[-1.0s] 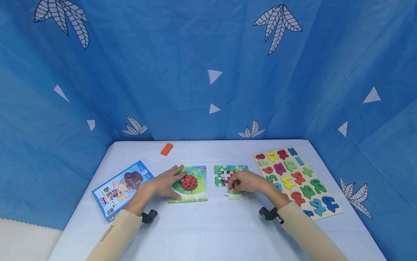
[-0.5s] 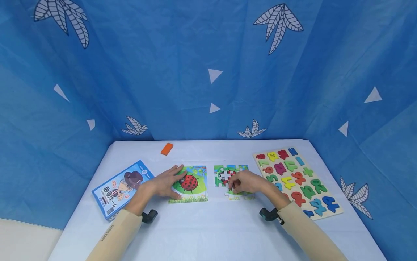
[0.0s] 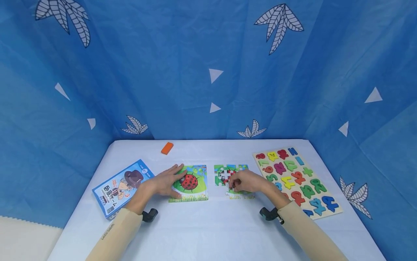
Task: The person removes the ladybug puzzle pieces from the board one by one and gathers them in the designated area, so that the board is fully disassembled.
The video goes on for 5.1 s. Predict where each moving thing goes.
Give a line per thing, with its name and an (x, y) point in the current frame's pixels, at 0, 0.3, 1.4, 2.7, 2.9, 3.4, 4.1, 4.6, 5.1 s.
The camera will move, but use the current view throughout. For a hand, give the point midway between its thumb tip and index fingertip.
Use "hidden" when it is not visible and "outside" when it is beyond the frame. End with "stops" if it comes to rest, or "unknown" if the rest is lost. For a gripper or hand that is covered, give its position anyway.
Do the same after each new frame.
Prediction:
green grass jigsaw corner piece: (174, 199) (174, 199) (174, 199) (174, 199) (174, 199) (174, 199) (177, 196) (178, 193) (185, 192)
right hand: (232, 192) (232, 192) (233, 191) (202, 193) (192, 194) (181, 194) (178, 192) (178, 189) (185, 188)

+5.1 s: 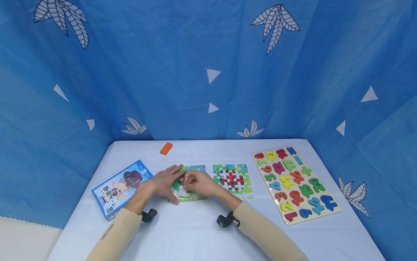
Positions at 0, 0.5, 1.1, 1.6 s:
green grass jigsaw corner piece: (183, 192) (206, 190) (218, 193) (219, 194)
right hand: (183, 188) (205, 184) (218, 187) (218, 188)

